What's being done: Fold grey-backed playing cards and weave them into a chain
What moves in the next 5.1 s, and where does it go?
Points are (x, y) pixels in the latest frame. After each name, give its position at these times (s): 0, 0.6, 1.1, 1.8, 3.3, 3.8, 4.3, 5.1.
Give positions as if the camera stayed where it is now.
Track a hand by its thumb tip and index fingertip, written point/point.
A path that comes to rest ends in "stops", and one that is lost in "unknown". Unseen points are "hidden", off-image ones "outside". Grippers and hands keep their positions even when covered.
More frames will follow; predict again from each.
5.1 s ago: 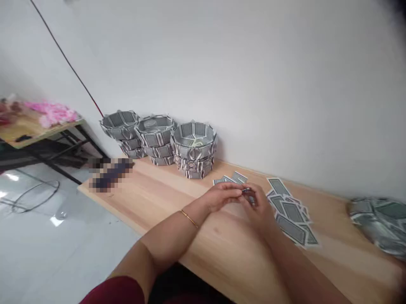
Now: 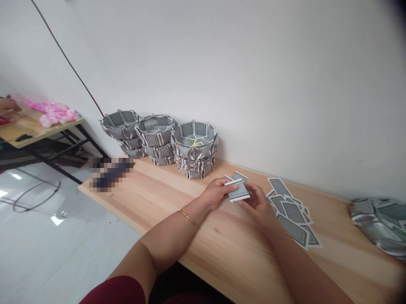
folded grey card piece: (238, 190) (241, 197) (243, 196) (243, 196) (241, 193) (237, 186) (223, 174) (222, 173)
left hand: (238, 186)/(240, 186) (243, 195)/(247, 194) (245, 197)/(248, 196) (248, 199)/(242, 204) (243, 191)/(243, 196) (237, 184)/(235, 191) (218, 168)/(223, 179) (218, 167)/(223, 178)
right hand: (239, 200)/(243, 187) (236, 206)/(243, 187) (237, 204)/(247, 187) (251, 192)/(250, 201) (246, 196)/(252, 210) (242, 201)/(247, 212) (237, 203)/(240, 210) (239, 198)/(237, 191)

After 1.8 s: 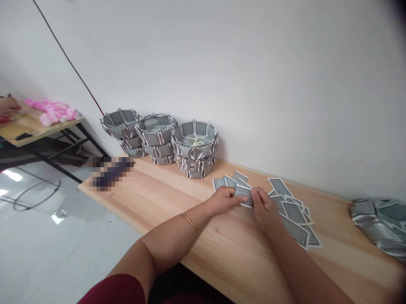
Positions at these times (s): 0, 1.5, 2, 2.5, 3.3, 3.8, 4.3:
folded grey card piece: (243, 196) (241, 193) (237, 186) (223, 174) (222, 173) (240, 188) (241, 192)
left hand: (248, 199)/(243, 203) (244, 191)/(243, 196) (238, 184)/(235, 191) (218, 168)/(223, 179) (218, 167)/(223, 178) (242, 189)/(241, 190) (242, 189)/(241, 187)
right hand: (252, 192)/(250, 201) (246, 195)/(252, 209) (242, 201)/(247, 212) (237, 202)/(240, 210) (239, 197)/(237, 191) (245, 195)/(245, 202) (247, 194)/(246, 193)

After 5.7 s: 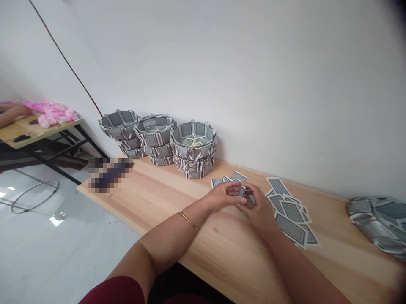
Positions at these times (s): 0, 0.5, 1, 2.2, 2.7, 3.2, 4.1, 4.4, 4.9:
folded grey card piece: (243, 193) (242, 192) (238, 192) (245, 186) (242, 189) (241, 192) (239, 187) (235, 185) (222, 172)
left hand: (247, 203)/(246, 186) (243, 196)/(245, 187) (236, 184)/(244, 184) (242, 188)/(244, 190) (244, 193)/(243, 195) (239, 191)/(242, 196) (243, 190)/(242, 188) (246, 197)/(242, 181) (229, 175)/(227, 168)
right hand: (237, 200)/(243, 184) (237, 199)/(242, 184) (236, 201)/(240, 183) (250, 191)/(247, 192) (244, 195)/(242, 198) (247, 193)/(239, 194) (240, 197)/(245, 201) (239, 198)/(242, 199) (263, 187)/(255, 188)

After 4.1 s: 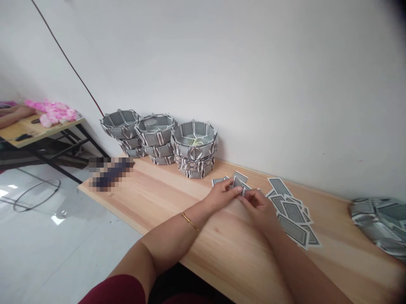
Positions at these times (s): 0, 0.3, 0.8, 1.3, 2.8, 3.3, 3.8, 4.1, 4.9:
folded grey card piece: (240, 187) (235, 185) (223, 171) (239, 195) (224, 175) (225, 173) (226, 174) (225, 173) (238, 193)
left hand: (243, 190)/(243, 188) (246, 197)/(242, 181) (229, 175)/(228, 168) (239, 192)/(246, 189) (229, 173)/(227, 177) (231, 174)/(228, 177) (231, 175)/(229, 177) (231, 174)/(229, 177) (240, 190)/(245, 192)
right hand: (241, 197)/(245, 201) (239, 198)/(242, 199) (263, 187)/(256, 188) (240, 208)/(245, 182) (270, 190)/(261, 184) (281, 188)/(267, 184) (274, 186)/(265, 183) (242, 194)/(239, 188) (237, 200)/(243, 181)

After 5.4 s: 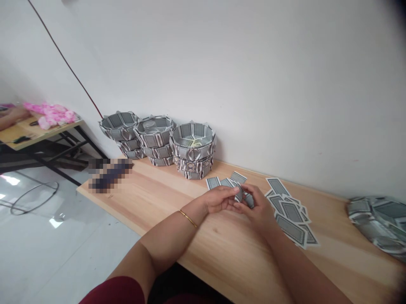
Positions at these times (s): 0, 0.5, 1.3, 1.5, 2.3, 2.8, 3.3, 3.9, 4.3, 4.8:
folded grey card piece: (239, 195) (240, 194) (242, 194) (243, 196) (223, 177) (222, 177) (220, 175) (222, 177) (224, 178) (219, 172)
grey-backed playing card: (249, 200) hidden hidden hidden (240, 193) (243, 191) (247, 185) (241, 187) (240, 186) (244, 198)
left hand: (237, 189)/(244, 197) (244, 196)/(246, 191) (250, 207)/(250, 183) (250, 211)/(252, 184) (236, 185)/(225, 169) (235, 182)/(226, 171) (232, 178)/(224, 172) (233, 181)/(227, 175) (235, 182)/(229, 176) (228, 175)/(222, 170)
right hand: (236, 202)/(241, 186) (246, 199)/(247, 184) (249, 195)/(244, 195) (247, 195)/(245, 197) (238, 197)/(241, 186) (242, 196)/(245, 183) (246, 190)/(252, 181) (241, 195)/(247, 181) (245, 192)/(252, 181) (238, 198)/(238, 191)

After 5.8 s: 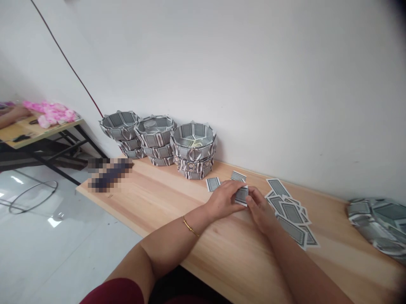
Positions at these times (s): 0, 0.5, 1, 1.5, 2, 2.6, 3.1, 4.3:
left hand: (249, 208)/(249, 186) (250, 210)/(246, 185) (248, 207)/(246, 183) (247, 204)/(245, 183) (240, 189)/(236, 192) (242, 191)/(237, 194) (236, 193)/(237, 194) (233, 196)/(236, 194)
right hand: (246, 195)/(243, 195) (254, 190)/(241, 189) (253, 191)/(239, 189) (244, 196)/(240, 196) (247, 194)/(243, 197) (246, 194)/(245, 199) (239, 197)/(237, 197) (239, 197)/(240, 199)

